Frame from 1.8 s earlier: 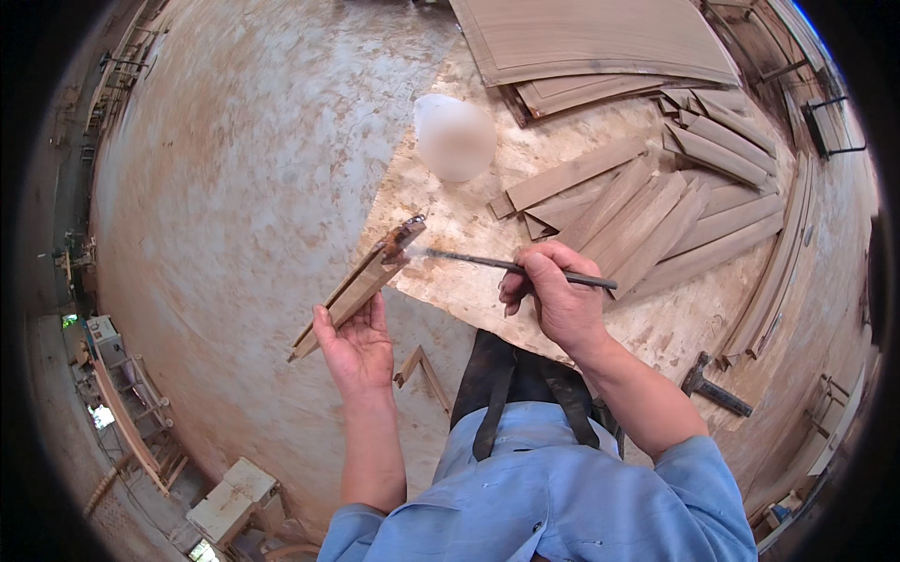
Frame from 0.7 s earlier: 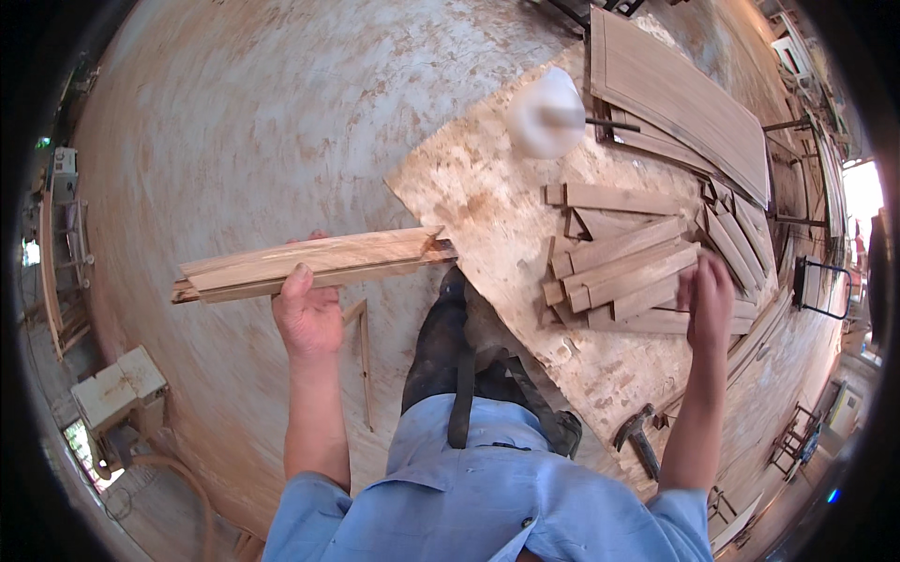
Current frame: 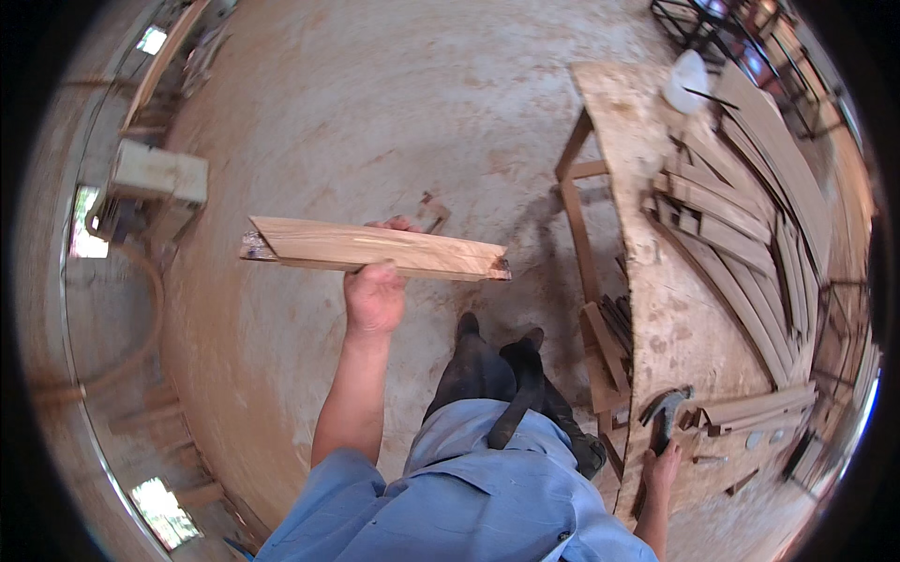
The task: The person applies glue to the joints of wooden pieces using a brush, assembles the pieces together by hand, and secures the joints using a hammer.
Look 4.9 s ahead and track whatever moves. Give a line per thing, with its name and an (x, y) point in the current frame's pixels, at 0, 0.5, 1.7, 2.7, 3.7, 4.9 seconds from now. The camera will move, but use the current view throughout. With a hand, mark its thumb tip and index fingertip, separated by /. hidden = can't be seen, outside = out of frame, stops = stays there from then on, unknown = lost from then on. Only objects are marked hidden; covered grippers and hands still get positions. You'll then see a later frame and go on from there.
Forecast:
short mitered wooden rail: (375, 249) (278, 374) (335, 363) (369, 349) (361, 355) (357, 352)
claw hammer with black handle: (661, 429) (668, 448) (440, 344) (423, 315) (344, 350) (332, 354)
left hand: (386, 270)/(388, 224) (280, 387)/(272, 372) (335, 366)/(326, 359) (364, 352)/(362, 345) (356, 359)/(355, 351) (352, 355)/(352, 347)
right hand: (651, 454)/(671, 440) (674, 437)/(675, 444) (456, 355)/(468, 357) (440, 327)/(449, 325) (353, 359)/(360, 350) (341, 362)/(349, 352)

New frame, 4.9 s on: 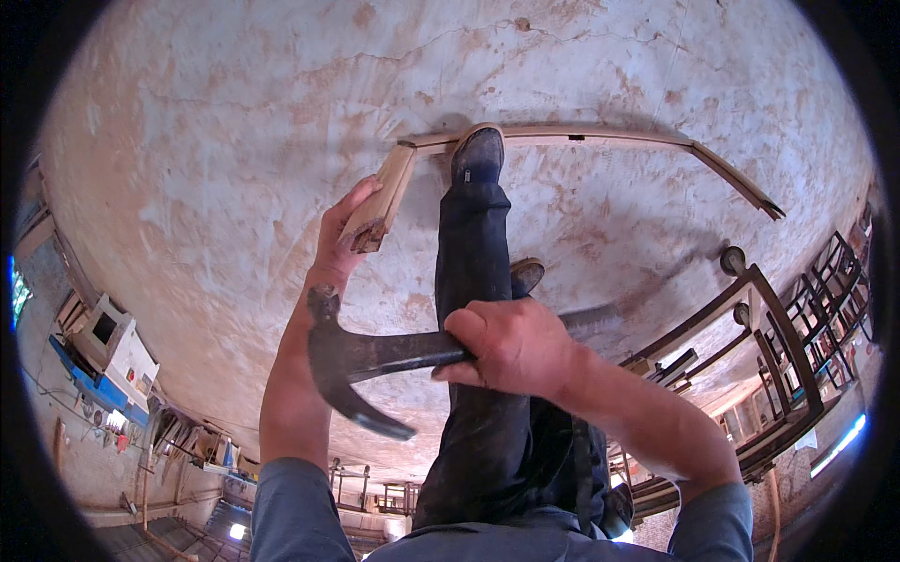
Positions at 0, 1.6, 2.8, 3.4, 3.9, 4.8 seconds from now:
short mitered wooden rail: (381, 198) (385, 196) (363, 147) (416, 53) (439, 55) (423, 158)
claw hammer with black handle: (429, 348) (450, 314) (622, 393) (597, 402) (582, 391) (578, 382)
long L-shaped wooden frame section: (574, 135) (574, 135) (574, 135) (602, 119) (592, 115) (570, 129)
left hand: (375, 213)/(382, 187) (376, 204)/(383, 184) (362, 208)/(329, 169) (494, 124)/(489, 101) (479, 128)/(482, 108) (488, 137)/(489, 115)
right hand: (439, 371)/(463, 333) (450, 329)/(482, 301) (618, 411)/(627, 401) (594, 400)/(594, 409) (580, 389)/(577, 398) (575, 379)/(570, 390)

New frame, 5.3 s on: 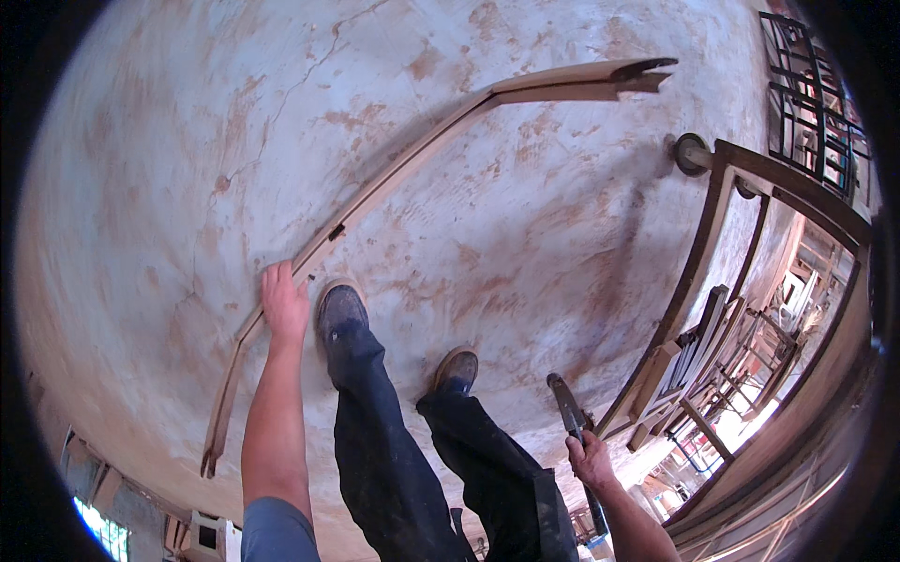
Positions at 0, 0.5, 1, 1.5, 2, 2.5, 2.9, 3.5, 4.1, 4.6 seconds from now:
short mitered wooden rail: (222, 405) (220, 407) (228, 405) (568, 94) stops
claw hammer with black handle: (578, 436) (580, 430) (579, 429) (589, 478) outside (744, 514) (736, 495) (739, 497) (765, 501) (765, 501)
long L-shaped wooden frame section: (342, 222) (341, 220) (342, 223) (356, 258) stops
left hand: (304, 281)/(291, 261) (303, 282)/(287, 258) (307, 280)/(283, 254) (328, 373)/(298, 339) (244, 472)/(218, 408) unknown
right hand: (569, 439)/(573, 447) (570, 432)/(576, 446) (569, 433)/(575, 441) (575, 475)/(577, 480) outside (722, 525)/(717, 527) (719, 503)/(717, 505) (725, 504)/(725, 502) (790, 465)/(786, 459) unknown

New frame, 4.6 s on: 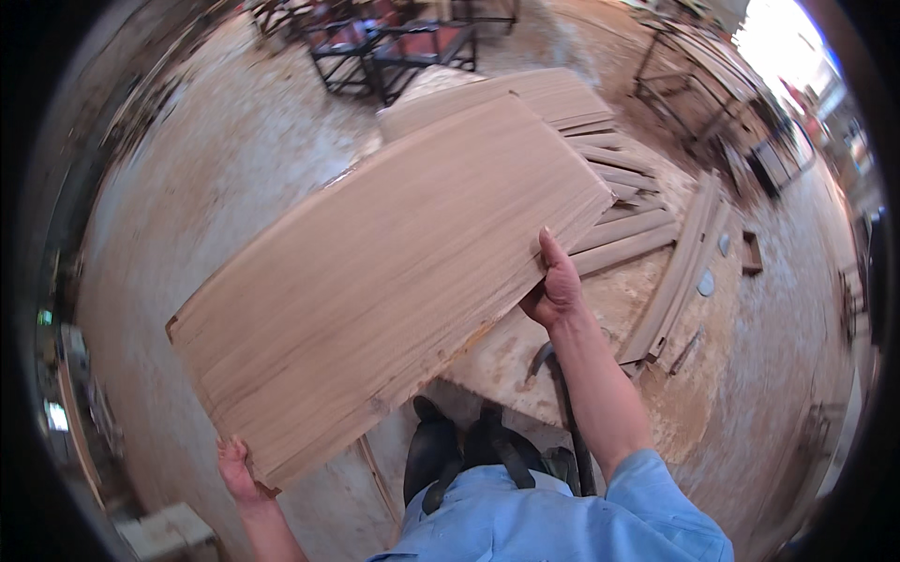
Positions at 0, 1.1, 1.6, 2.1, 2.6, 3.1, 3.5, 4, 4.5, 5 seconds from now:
claw hammer with black handle: (560, 389) (568, 432) (615, 382) (579, 411) (416, 476) (426, 476) (428, 473) (416, 485) (387, 486) (384, 487)
large flat wooden panel: (394, 281) (306, 521) (317, 526) (325, 511) (339, 497) (345, 493) (348, 497) (363, 511) stops
left hand: (224, 439)/(230, 413) outside outside (339, 557)/(334, 557) (345, 543)/(342, 542) (351, 538)/(347, 537) (352, 536)/(348, 536) (357, 544)/(357, 545) stops
right hand: (543, 225)/(512, 225) (526, 403)/(540, 377) (602, 372)/(611, 360) (552, 382)/(564, 389) (409, 472)/(409, 472) (421, 476)/(422, 479) (423, 473)/(423, 474) (406, 479)/(408, 478) (382, 482)/(383, 481) (378, 483)/(380, 483)

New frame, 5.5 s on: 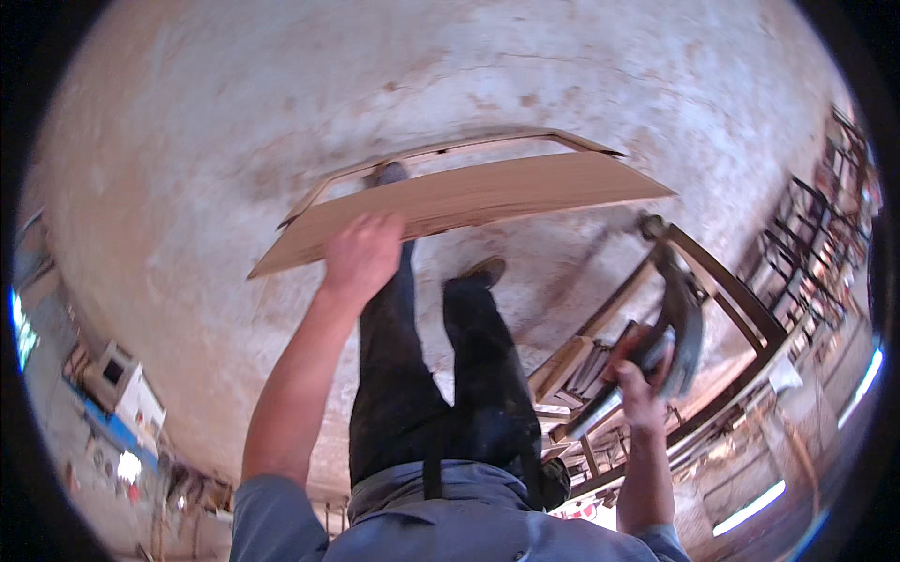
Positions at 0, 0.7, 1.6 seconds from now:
claw hammer with black handle: (640, 362) (600, 285) (561, 224)
large flat wooden panel: (457, 198) (468, 189) (455, 164)
left hand: (390, 232)/(391, 227) (377, 228)/(379, 215) (388, 195)/(391, 180)
right hand: (616, 354)/(627, 340) (595, 284)/(588, 295) (549, 231)/(547, 239)

